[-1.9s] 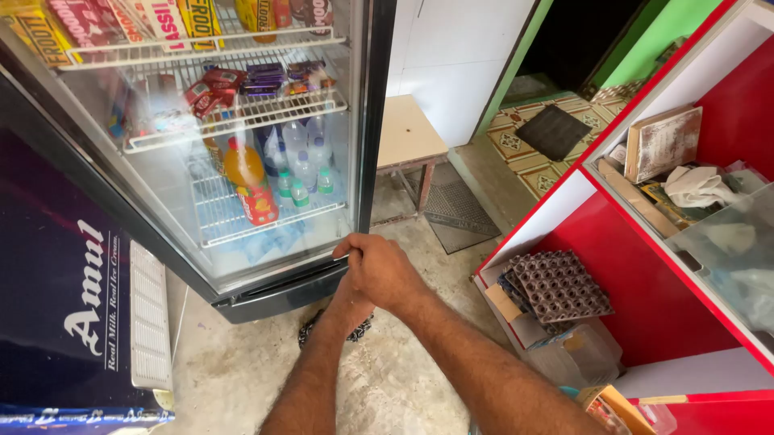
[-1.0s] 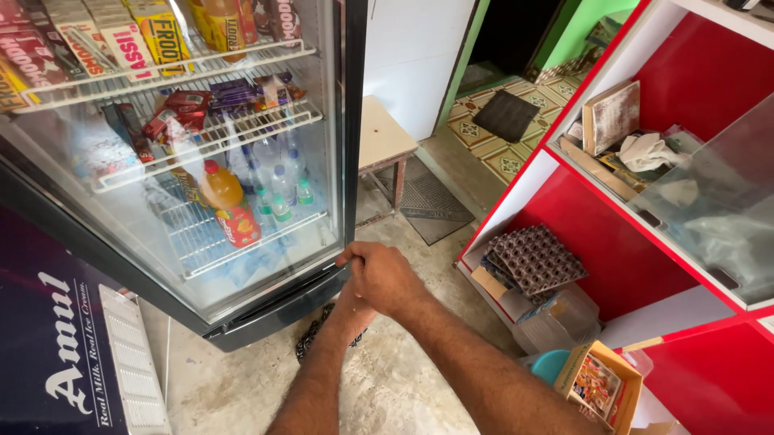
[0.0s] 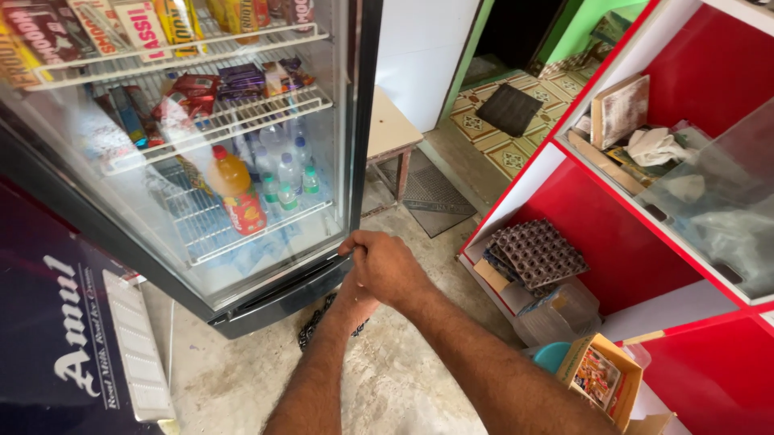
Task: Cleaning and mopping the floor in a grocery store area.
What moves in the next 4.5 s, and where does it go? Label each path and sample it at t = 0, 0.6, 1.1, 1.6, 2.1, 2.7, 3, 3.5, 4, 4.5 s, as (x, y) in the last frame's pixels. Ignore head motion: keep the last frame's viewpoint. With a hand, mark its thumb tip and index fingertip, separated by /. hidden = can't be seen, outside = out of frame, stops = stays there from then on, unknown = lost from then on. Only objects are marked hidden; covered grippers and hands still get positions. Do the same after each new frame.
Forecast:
black string mop with dark handle: (310, 331) (314, 330) (342, 322) (352, 313) (328, 308) (316, 307) (328, 313) (363, 283) (230, 338) (323, 301)
left hand: (396, 276)/(389, 263) (398, 273)/(392, 263) (419, 261)/(414, 265) (434, 255)/(427, 264) (415, 253)/(406, 265) (401, 261)/(393, 272) (428, 271)/(424, 287) (457, 269)/(444, 286) (348, 314)/(347, 320) (417, 265)/(414, 266)
right hand: (361, 252)/(344, 255) (358, 250)/(343, 255) (396, 227)/(381, 231) (414, 214)/(398, 215) (390, 205)/(377, 203) (384, 207)/(372, 232) (421, 234)/(421, 259) (454, 232)/(458, 264) (362, 268)/(375, 294) (408, 219)/(426, 247)

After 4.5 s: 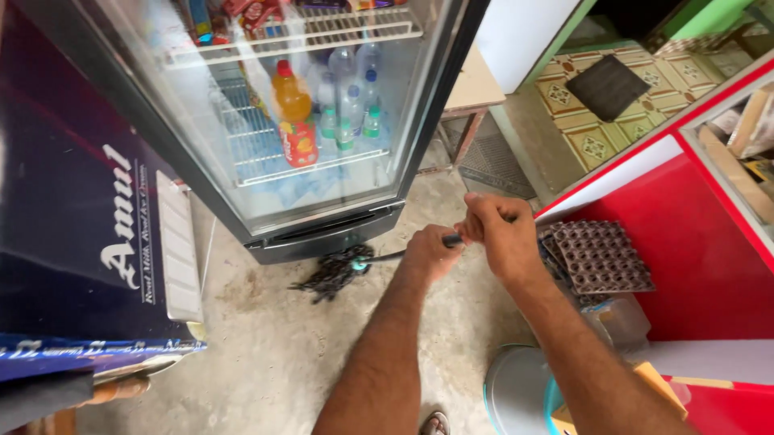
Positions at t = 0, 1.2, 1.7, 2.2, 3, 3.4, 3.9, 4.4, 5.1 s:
black string mop with dark handle: (357, 263) (349, 275) (370, 281) (245, 323) (434, 251) (302, 290) (462, 246) (331, 288) (400, 256)
left hand: (462, 244)/(457, 244) (460, 245)/(451, 253) (486, 259)/(467, 266) (351, 280)/(345, 291) (446, 252)/(434, 257) (379, 285)/(375, 290) (454, 255)/(454, 262) (411, 278)/(398, 288) (414, 228)/(420, 240)
right hand: (472, 196)/(487, 232) (469, 196)/(478, 235) (531, 205)/(526, 241) (362, 249)/(372, 280) (480, 211)/(468, 243) (421, 227)/(419, 263) (407, 250)/(428, 280) (465, 213)/(461, 241) (436, 211)/(435, 256)

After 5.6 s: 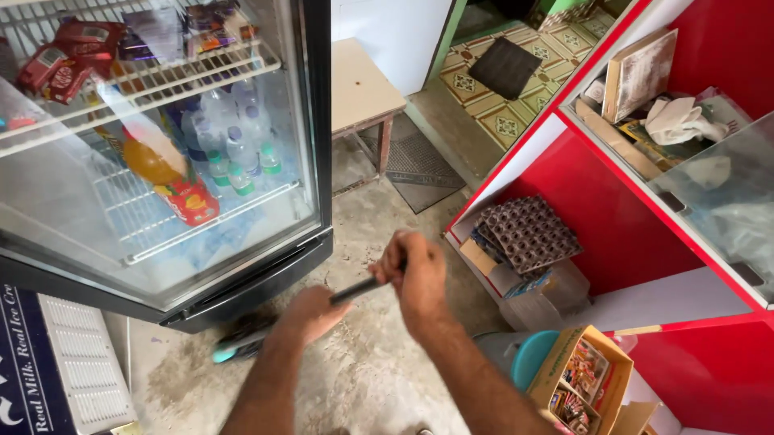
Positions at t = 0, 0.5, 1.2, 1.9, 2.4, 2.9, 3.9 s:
black string mop with dark handle: (232, 349) (309, 310) (372, 271) (346, 263) (256, 346) (277, 327) (211, 401)
left hand: (349, 302)/(335, 321) (377, 274)/(372, 284) (382, 278)/(366, 296) (378, 278)/(381, 285) (345, 310)/(338, 323) (354, 281)/(351, 297) (299, 342)/(295, 352)
right hand: (403, 236)/(401, 262) (364, 226)/(352, 237) (409, 203)/(410, 241) (346, 289)/(346, 301) (381, 252)/(386, 284) (366, 220)/(367, 254) (307, 292)/(321, 322)

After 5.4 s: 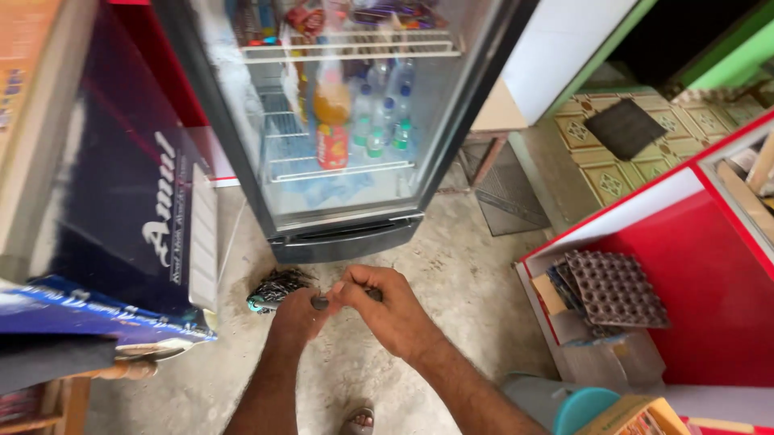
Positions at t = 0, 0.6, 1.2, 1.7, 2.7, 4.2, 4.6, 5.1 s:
black string mop with dark handle: (265, 300) (238, 304) (195, 310) (203, 306) (194, 242) (200, 282) (196, 275) (191, 194)
left hand: (344, 298)/(317, 314) (282, 313)/(278, 312) (279, 313)/(275, 314) (258, 326)/(259, 325) (258, 278)/(246, 284) (270, 325)/(267, 328) (266, 318)/(269, 317) (258, 261)/(250, 259)
right hand: (338, 287)/(340, 307) (234, 348)/(242, 343) (229, 338)/(237, 330) (234, 343)/(230, 341) (216, 326)/(218, 316) (217, 391)/(224, 371) (242, 353)/(246, 349) (227, 282)/(234, 271)

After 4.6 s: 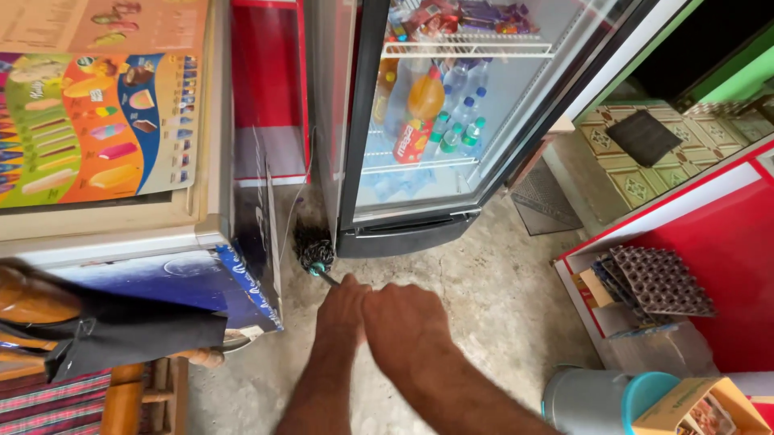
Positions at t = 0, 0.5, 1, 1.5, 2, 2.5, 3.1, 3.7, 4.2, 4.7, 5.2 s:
black string mop with dark handle: (317, 265) (290, 190) (286, 175) (287, 236) (293, 348) (311, 240) (297, 166) (309, 224) (327, 366) (326, 366) (314, 336)
left hand: (367, 309)/(367, 308) (343, 256)/(335, 255) (339, 232)/(334, 231) (369, 290)/(366, 286) (410, 365)/(398, 368) (377, 290)/(367, 299) (340, 209)/(337, 204) (376, 288)/(374, 283) (440, 376)/(422, 363) (408, 322)/(397, 330) (417, 286)/(400, 302)
right hand: (392, 333)/(392, 330) (345, 272)/(347, 261) (334, 232)/(332, 211) (389, 300)/(391, 305) (436, 414)/(429, 400) (376, 338)/(385, 320) (318, 213)/(321, 208) (390, 307)/(394, 310) (467, 389)/(455, 384) (416, 304)/(433, 328) (442, 206)/(415, 236)

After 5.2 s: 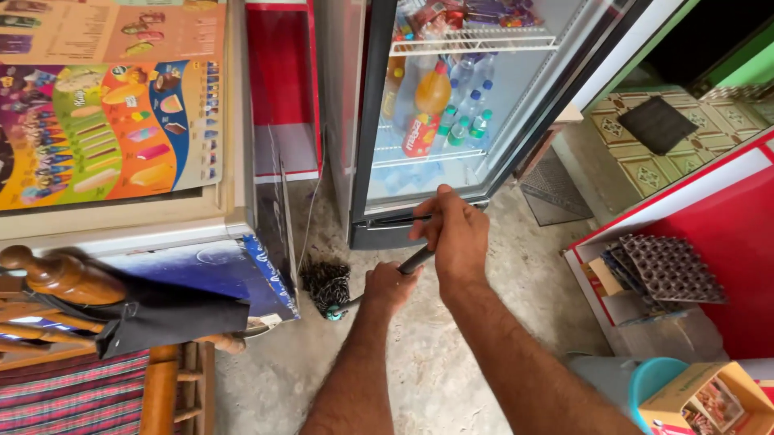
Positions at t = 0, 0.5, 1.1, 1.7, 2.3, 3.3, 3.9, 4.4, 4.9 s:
black string mop with dark handle: (333, 308) (379, 314) (482, 334) (332, 385) (491, 327) (420, 358) (554, 350) (437, 379) (583, 302)
left hand: (425, 266)/(411, 282) (444, 285)/(435, 296) (548, 313)/(532, 324) (399, 329)/(394, 334) (550, 310)/(539, 324) (524, 334)/(521, 340) (607, 355)/(593, 357) (502, 350)/(501, 355) (579, 324)/(567, 327)
right hand: (445, 188)/(421, 216) (460, 237)/(458, 279) (599, 276)/(598, 314) (436, 291)/(450, 325) (599, 291)/(614, 334) (634, 289)/(632, 324) (717, 320)/(706, 356) (611, 297)/(608, 330) (619, 325)/(631, 350)

